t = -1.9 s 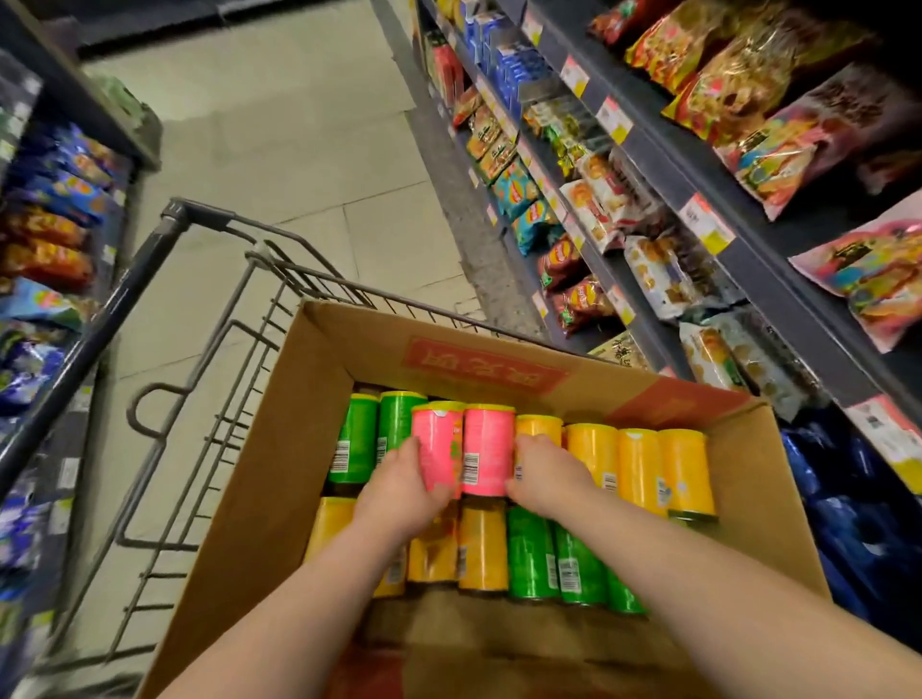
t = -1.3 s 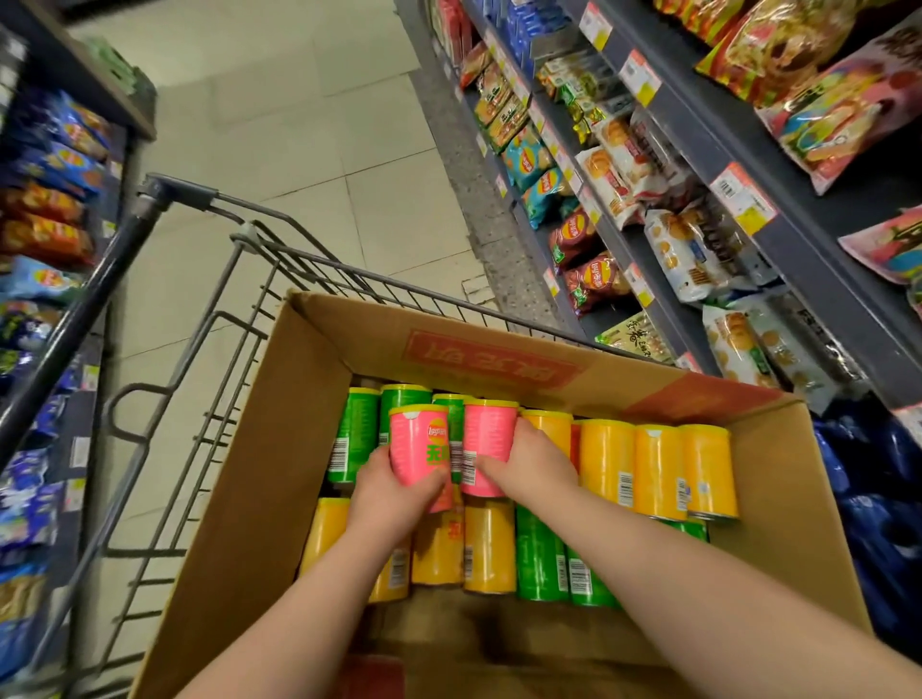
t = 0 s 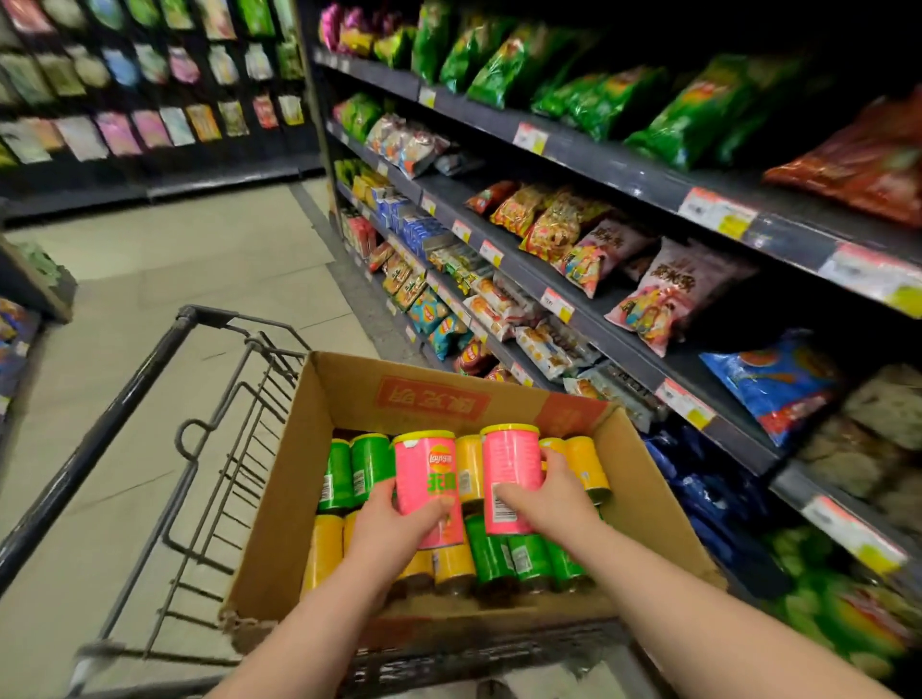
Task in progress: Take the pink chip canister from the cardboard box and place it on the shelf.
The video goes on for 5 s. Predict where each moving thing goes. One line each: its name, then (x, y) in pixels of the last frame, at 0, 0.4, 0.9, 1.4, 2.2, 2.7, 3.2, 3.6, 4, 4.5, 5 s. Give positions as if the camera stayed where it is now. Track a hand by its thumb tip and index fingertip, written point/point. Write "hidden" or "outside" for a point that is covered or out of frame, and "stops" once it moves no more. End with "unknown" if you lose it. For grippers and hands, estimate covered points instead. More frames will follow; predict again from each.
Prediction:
pink chip canister: (429, 487) (512, 564) (726, 681) outside hidden hidden hidden hidden hidden hidden hidden
pink chip canister: (511, 478) (602, 572) outside outside hidden hidden hidden hidden hidden hidden hidden
left hand: (450, 499)/(417, 478) (546, 595)/(506, 551) outside/(710, 645) outside unknown
right hand: (496, 486)/(531, 448) (579, 585)/(630, 526) outside outside unknown

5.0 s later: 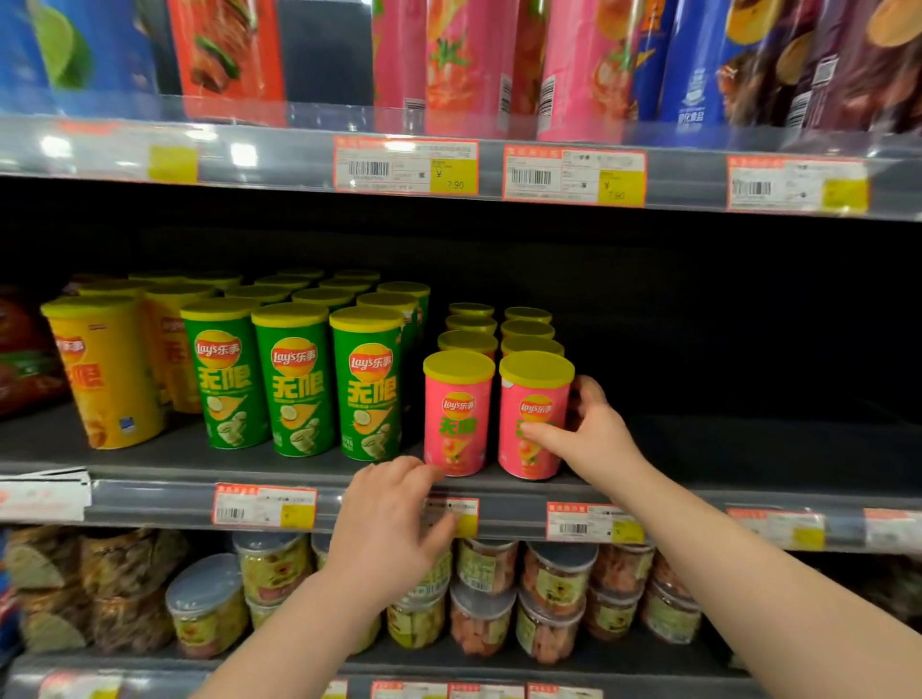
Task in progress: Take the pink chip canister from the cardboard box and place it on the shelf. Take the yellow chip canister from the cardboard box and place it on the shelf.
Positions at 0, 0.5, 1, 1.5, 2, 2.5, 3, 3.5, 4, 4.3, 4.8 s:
left hand: (454, 515)/(436, 488) (452, 524)/(437, 488) (451, 527)/(436, 492) (414, 618)/(408, 592) outside/(370, 656) outside outside outside unknown
right hand: (518, 422)/(550, 375) (520, 447)/(547, 402) (522, 446)/(565, 393) (482, 568)/(484, 524) outside/(418, 659) outside outside outside unknown

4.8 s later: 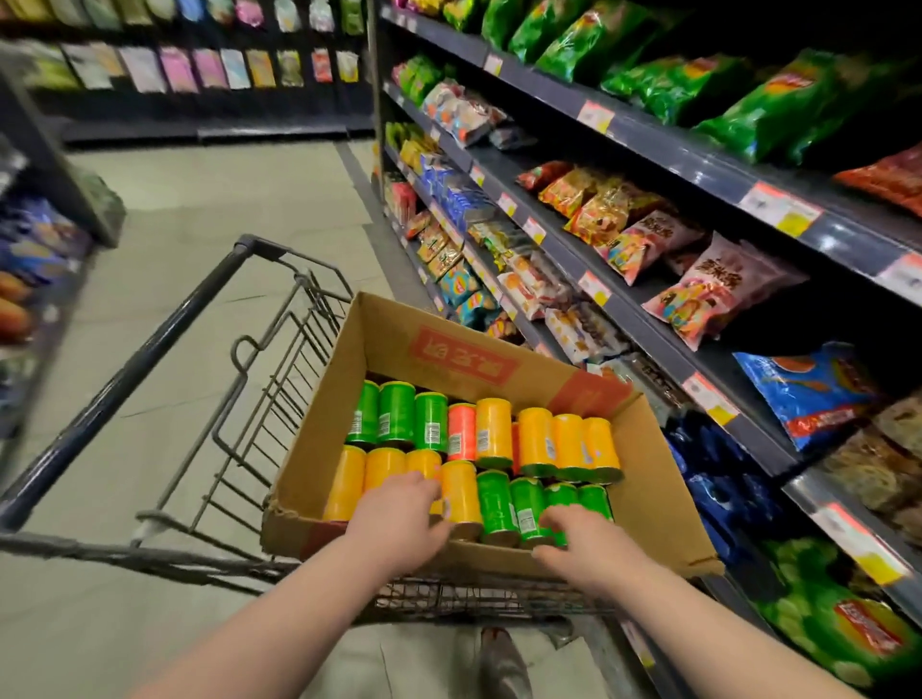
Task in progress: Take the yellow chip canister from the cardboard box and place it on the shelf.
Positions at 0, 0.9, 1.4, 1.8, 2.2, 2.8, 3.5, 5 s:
yellow chip canister: (494, 431) (494, 431) (493, 431) (488, 437) (474, 445) (480, 442) (535, 497) hidden
yellow chip canister: (536, 440) (536, 440) (532, 447) (530, 447) (525, 448) (540, 453) (621, 514) hidden
left hand: (455, 511)/(443, 490) (496, 453)/(478, 424) (510, 430)/(470, 425) (507, 433)/(468, 430) (492, 441)/(461, 441) (499, 438)/(464, 431) (565, 501)/(529, 466) unknown
right hand: (528, 542)/(531, 509) (548, 448)/(551, 440) (529, 435)/(552, 419) (522, 435)/(552, 415) (513, 437)/(542, 422) (530, 447)/(552, 428) (599, 516)/(633, 490) unknown

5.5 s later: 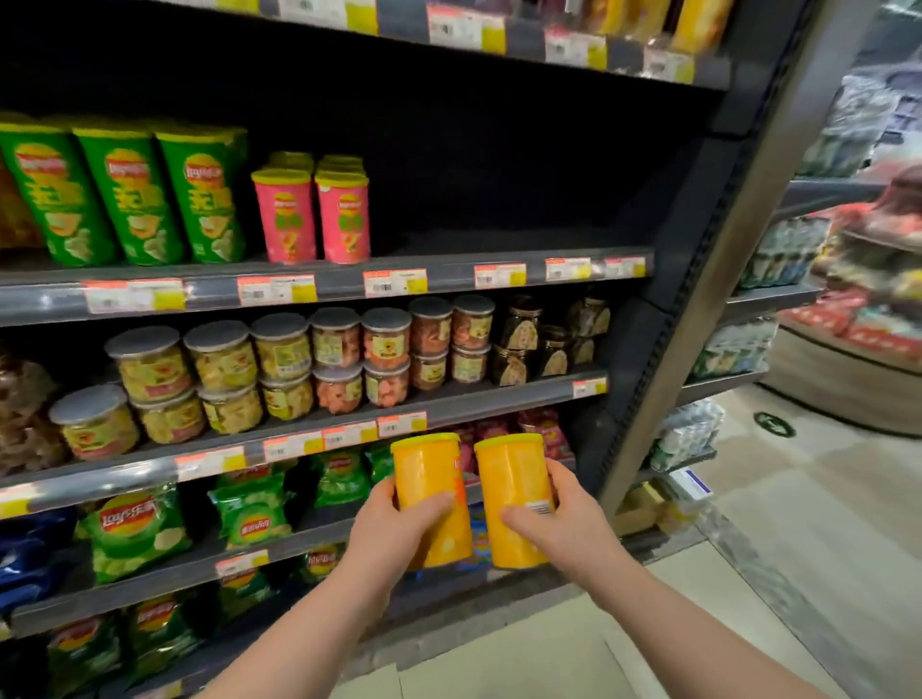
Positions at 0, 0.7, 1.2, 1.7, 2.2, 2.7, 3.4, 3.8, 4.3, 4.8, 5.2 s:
yellow chip canister: (432, 499) (390, 327) (379, 267) (390, 252) (380, 249) (372, 242) (375, 242) (420, 212) (448, 204) (435, 200) (435, 200)
yellow chip canister: (516, 500) (456, 317) (445, 215) (424, 207) (405, 206) (400, 206) (393, 199) stops
left hand: (453, 486)/(420, 474) (403, 318)/(383, 313) (388, 258)/(368, 255) (397, 245)/(375, 239) (385, 243)/(363, 237) (388, 229)/(350, 232) (383, 235)/(357, 230) (433, 203)/(406, 192) (430, 271)/(417, 254) (427, 279)/(417, 276) (428, 307)/(419, 280)
right hand: (495, 503)/(524, 453) (447, 322)/(462, 296) (435, 217)/(452, 195) (413, 214)/(430, 189) (403, 224)/(413, 191) (398, 228)/(410, 198) (394, 222)/(412, 198) (424, 214)/(403, 198) (438, 220)/(448, 193) (425, 217)/(441, 190) (424, 219)/(443, 192)

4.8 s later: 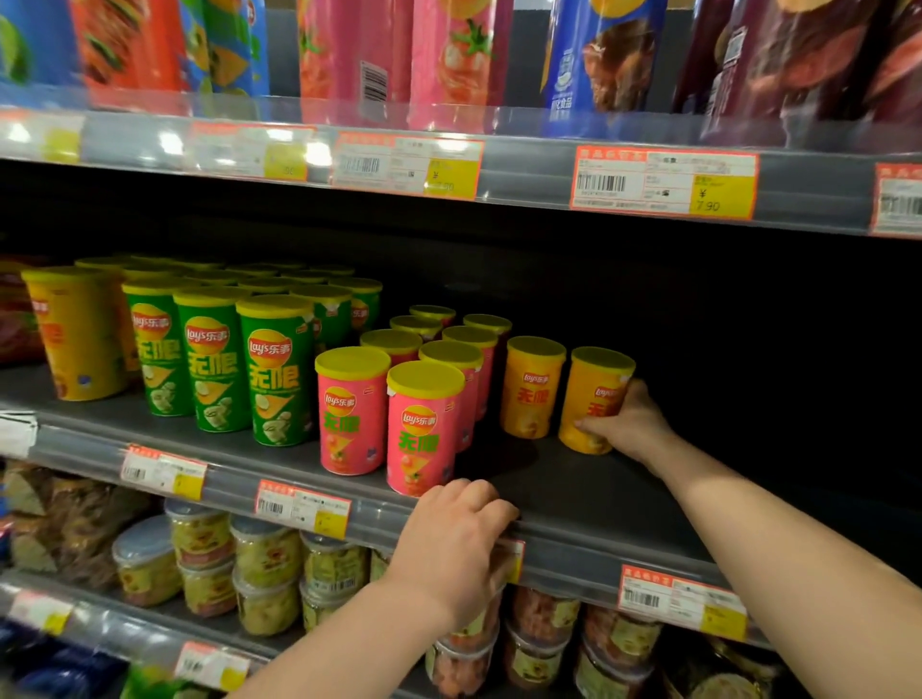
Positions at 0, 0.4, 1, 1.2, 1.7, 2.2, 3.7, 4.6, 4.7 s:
left hand: (516, 572)/(513, 541) (510, 614)/(514, 549) (526, 554)/(522, 497) (508, 603)/(513, 540) outside/(452, 683) outside unknown
right hand: (571, 423)/(613, 382) (570, 425)/(615, 386) (584, 476)/(602, 441) (583, 514)/(597, 476) outside/(533, 678) outside unknown

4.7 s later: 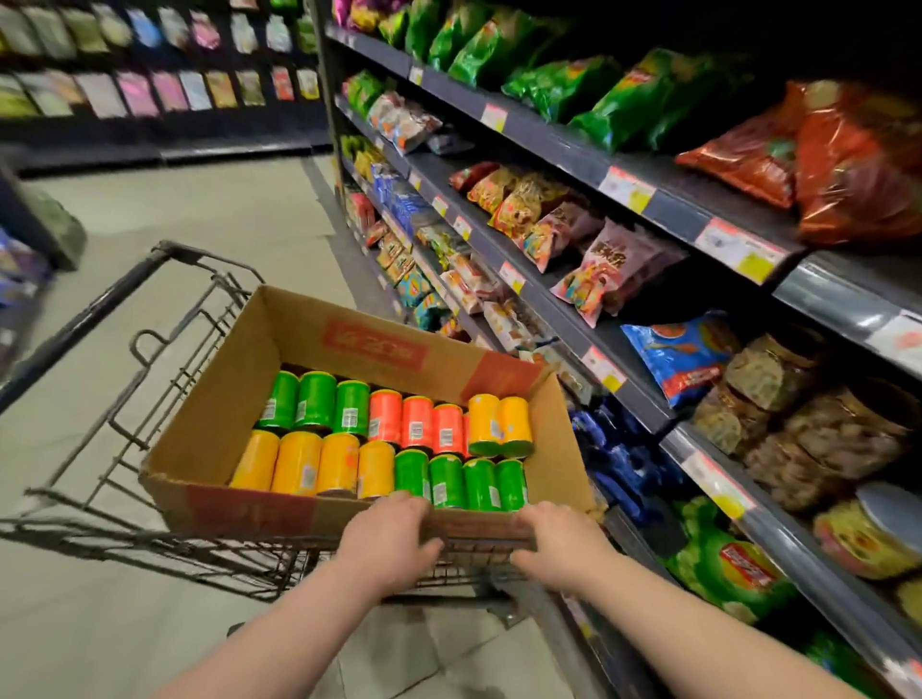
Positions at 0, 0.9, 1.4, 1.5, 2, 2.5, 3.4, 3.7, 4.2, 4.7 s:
yellow chip canister: (484, 424) (484, 424) (484, 424) (484, 424) (485, 423) (463, 429) (509, 425) (561, 458) outside outside
yellow chip canister: (516, 427) (516, 427) (516, 427) (516, 427) (513, 425) (508, 427) (552, 437) (618, 491) outside hidden
left hand: (445, 533)/(431, 505) (478, 441)/(468, 425) (479, 419)/(468, 403) (484, 416)/(470, 401) (501, 415)/(485, 416) (475, 421)/(461, 418) (522, 422)/(509, 409) (584, 463)/(563, 447) outside outside
right hand: (510, 549)/(511, 520) (537, 448)/(540, 438) (517, 420)/(523, 420) (516, 420)/(525, 417) (506, 423)/(527, 417) (494, 430)/(524, 418) (533, 434)/(558, 423) (593, 490)/(627, 475) outside unknown

